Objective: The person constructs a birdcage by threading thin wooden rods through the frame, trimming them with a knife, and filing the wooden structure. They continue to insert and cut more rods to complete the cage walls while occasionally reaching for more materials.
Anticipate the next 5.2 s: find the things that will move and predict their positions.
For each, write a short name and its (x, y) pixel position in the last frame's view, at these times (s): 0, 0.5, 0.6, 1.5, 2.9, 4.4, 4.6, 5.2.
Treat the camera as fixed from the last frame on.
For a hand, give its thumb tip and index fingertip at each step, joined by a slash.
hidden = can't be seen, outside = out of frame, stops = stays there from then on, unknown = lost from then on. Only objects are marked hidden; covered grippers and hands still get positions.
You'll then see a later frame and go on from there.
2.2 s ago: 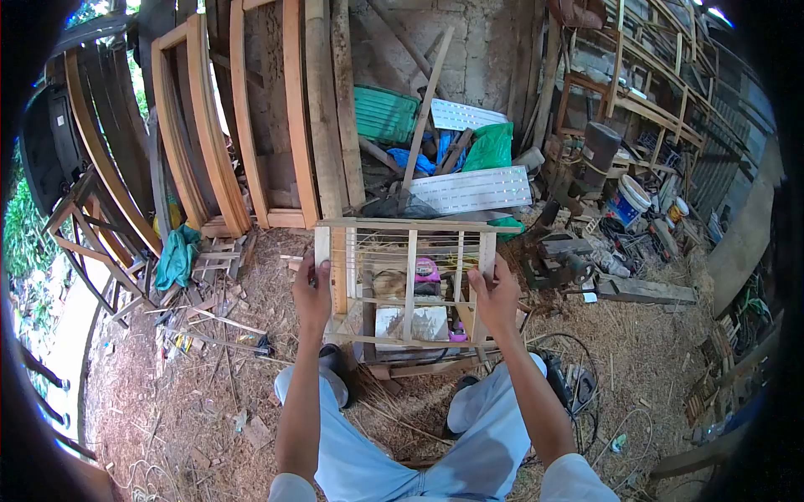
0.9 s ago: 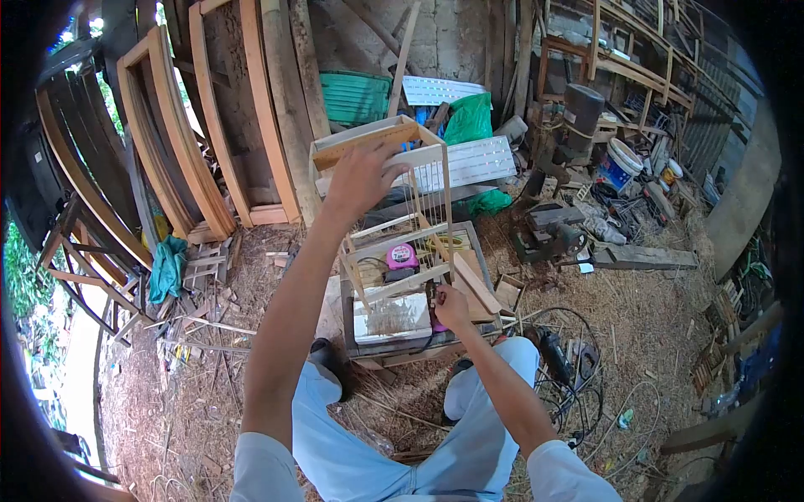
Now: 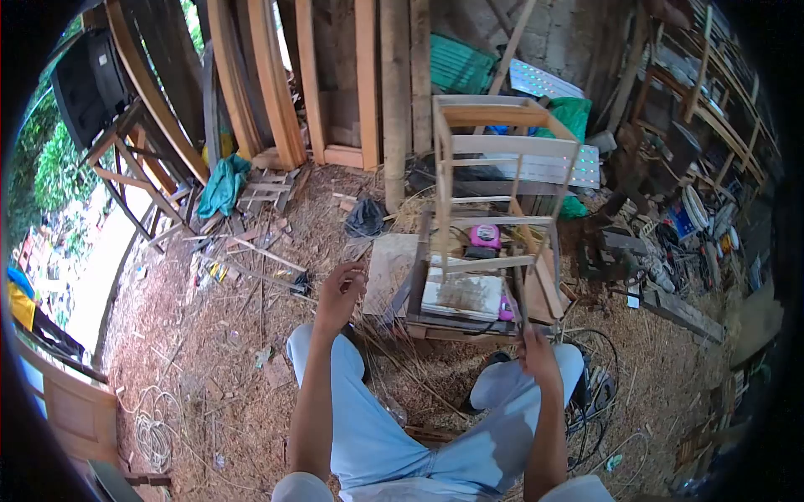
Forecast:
dark-handled knife: (526, 329) (396, 343) (401, 337) (393, 328) (589, 258) (511, 341) (520, 350) (610, 319)
thin wooden rod: hidden hidden (383, 355) (372, 331) (449, 275) (486, 329) (490, 338) (453, 340)
left hand: (361, 273)/(361, 263) (370, 327)/(372, 330) (379, 335)/(381, 337) (381, 319)/(381, 322) (437, 278)/(444, 276) (481, 332)/(484, 330) (486, 346)/(486, 344) (439, 353)/(444, 352)
right hand: (526, 328)/(517, 335) (388, 345)/(390, 350) (393, 342)/(394, 345) (389, 336)/(392, 327) (586, 257)/(580, 239) (506, 319)/(491, 306) (508, 329)/(489, 330) (612, 288)/(593, 283)

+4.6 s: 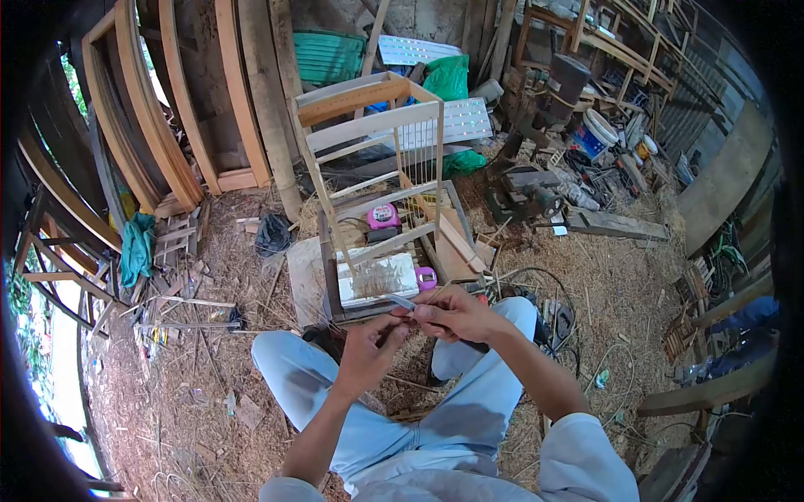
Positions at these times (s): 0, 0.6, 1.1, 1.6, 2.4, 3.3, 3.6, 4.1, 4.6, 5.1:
dark-handled knife: (437, 321) (526, 261) (419, 325) (521, 271) (451, 303) (419, 299) (464, 276) (416, 305) (429, 293) (442, 279)
thin wooden rod: (404, 319) (371, 331) (394, 317) (355, 340) (369, 327) (366, 329) (329, 313) (377, 322) (333, 313) (372, 320)
left hand: (404, 327)/(405, 325) (362, 349)/(368, 345) (393, 321)/(391, 313) (337, 353)/(338, 348) (340, 351)/(345, 341) (337, 355)/(340, 347) (306, 348)/(312, 343) (346, 347)/(351, 342) (311, 329)/(314, 322) (328, 348)/(334, 342)
right hand: (416, 306)/(400, 312) (518, 231)/(497, 232) (408, 298)/(387, 304) (522, 241)/(506, 256) (432, 268)/(422, 284) (404, 289)/(395, 300) (454, 241)/(432, 256) (399, 290)/(391, 307) (404, 264)/(386, 269) (429, 254)/(418, 265)

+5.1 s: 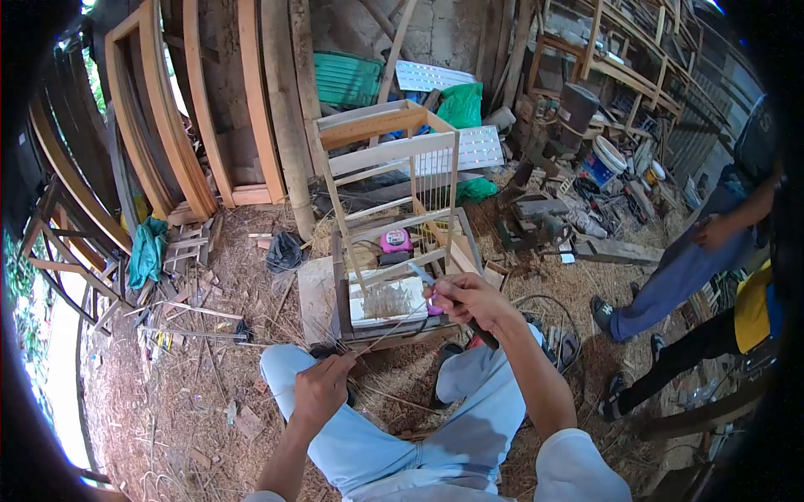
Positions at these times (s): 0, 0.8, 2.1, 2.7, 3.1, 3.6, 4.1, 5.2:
dark-handled knife: (452, 302) (460, 303) (504, 259) (399, 332) (418, 323) (478, 275) (429, 323) (508, 277)
thin wooden rod: (383, 339) (378, 327) (341, 332) (372, 325) (377, 339) (313, 344) (381, 335) (365, 358)
left hand: (339, 364)/(345, 358) (333, 354)/(345, 339) (314, 357)/(316, 350) (363, 326)/(365, 319) (343, 370)/(346, 361) (287, 374)/(288, 368) (341, 364)/(347, 354) (338, 374)/(343, 372)
right hand: (441, 278)/(430, 288) (442, 269)/(432, 277) (502, 228)/(494, 238) (386, 309)/(362, 297) (403, 305)/(391, 319) (474, 239)/(454, 259) (409, 307)/(395, 313) (511, 244)/(493, 252)

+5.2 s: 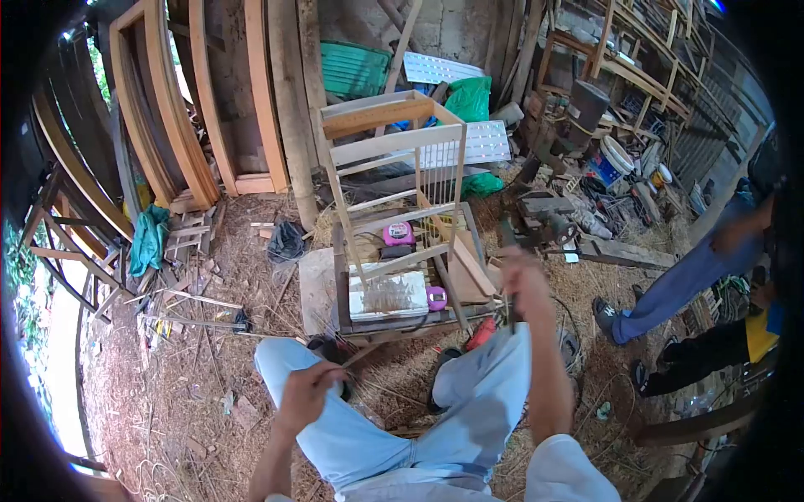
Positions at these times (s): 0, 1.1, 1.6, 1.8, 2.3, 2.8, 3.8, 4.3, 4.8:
dark-handled knife: (511, 276) (465, 328) (462, 329) (502, 290) (440, 321) (499, 293) (433, 339) (512, 276) (427, 322)
thin wooden rod: (362, 354) (376, 330) (393, 342) (342, 342) (389, 332) (346, 334) (383, 328) (343, 341) (382, 319)
left hand: (335, 370)/(339, 368) (352, 354)/(354, 349) (350, 367)/(354, 362) (313, 363)/(315, 359) (349, 361)/(354, 353) (312, 365)/(315, 358) (359, 335)/(359, 330) (319, 360)/(320, 356) (370, 332)/(373, 330)
right hand: (516, 242)/(497, 249) (442, 297)/(429, 303) (440, 296)/(429, 309) (494, 260)/(477, 267) (424, 298)/(407, 311) (492, 265)/(476, 272) (411, 307)/(392, 309) (513, 249)/(497, 258) (412, 293)/(394, 296)

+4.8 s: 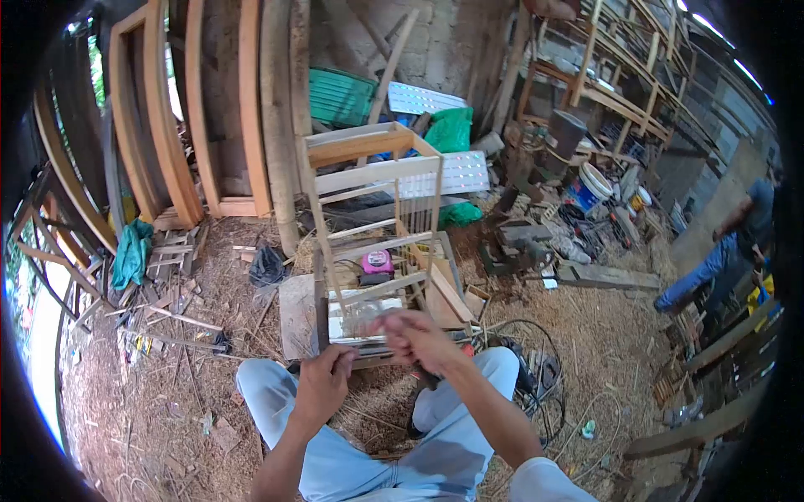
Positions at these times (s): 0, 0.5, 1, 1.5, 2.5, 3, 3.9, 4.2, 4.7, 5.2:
dark-handled knife: (404, 345) (414, 354) (497, 298) (442, 325) (487, 300) (470, 312) (422, 339) (410, 315) (471, 266) (488, 253)
thin wooden rod: (361, 343) (362, 347) (315, 349) (367, 347) (305, 354) (318, 328) (346, 271) (382, 286) (385, 299) (419, 284)
left hand: (349, 355)/(351, 352) (344, 359)/(350, 354) (286, 376)/(292, 372) (321, 373)/(327, 363) (279, 362)/(284, 353) (297, 359)/(303, 352) (344, 272)/(341, 270) (358, 290)/(358, 288) (312, 352)/(313, 346) (354, 342)/(357, 338)
right hand: (389, 318)/(373, 321) (399, 330)/(378, 328) (486, 276)/(473, 280) (432, 292)/(411, 305) (482, 270)/(466, 273) (472, 266)/(459, 269) (397, 307)/(393, 312) (416, 268)/(399, 274) (459, 231)/(456, 246) (478, 216)/(478, 221)

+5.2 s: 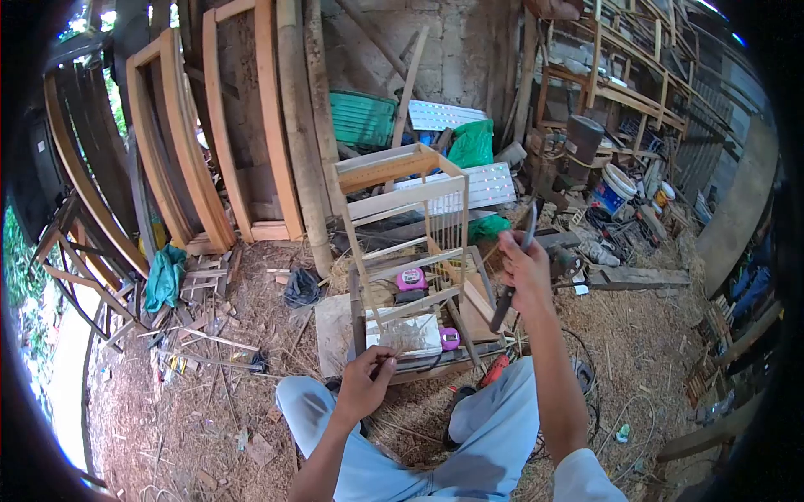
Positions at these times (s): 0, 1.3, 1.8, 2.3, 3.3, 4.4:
dark-handled knife: (516, 265) (447, 344) (450, 349) (453, 352) (481, 299) (457, 356)
thin wooden rod: (452, 299) (429, 338) (476, 300) (472, 303) (433, 316) (436, 336)
left hand: (392, 356)/(394, 352) (400, 358)/(407, 363) (406, 361)/(409, 358) (393, 361)/(398, 352) (385, 359)/(386, 354) (396, 377)/(396, 372)
right hand: (505, 230)/(505, 235) (428, 334)/(410, 334) (432, 335)/(420, 347) (439, 322)/(420, 331) (471, 269)/(458, 281) (434, 337)/(422, 344)

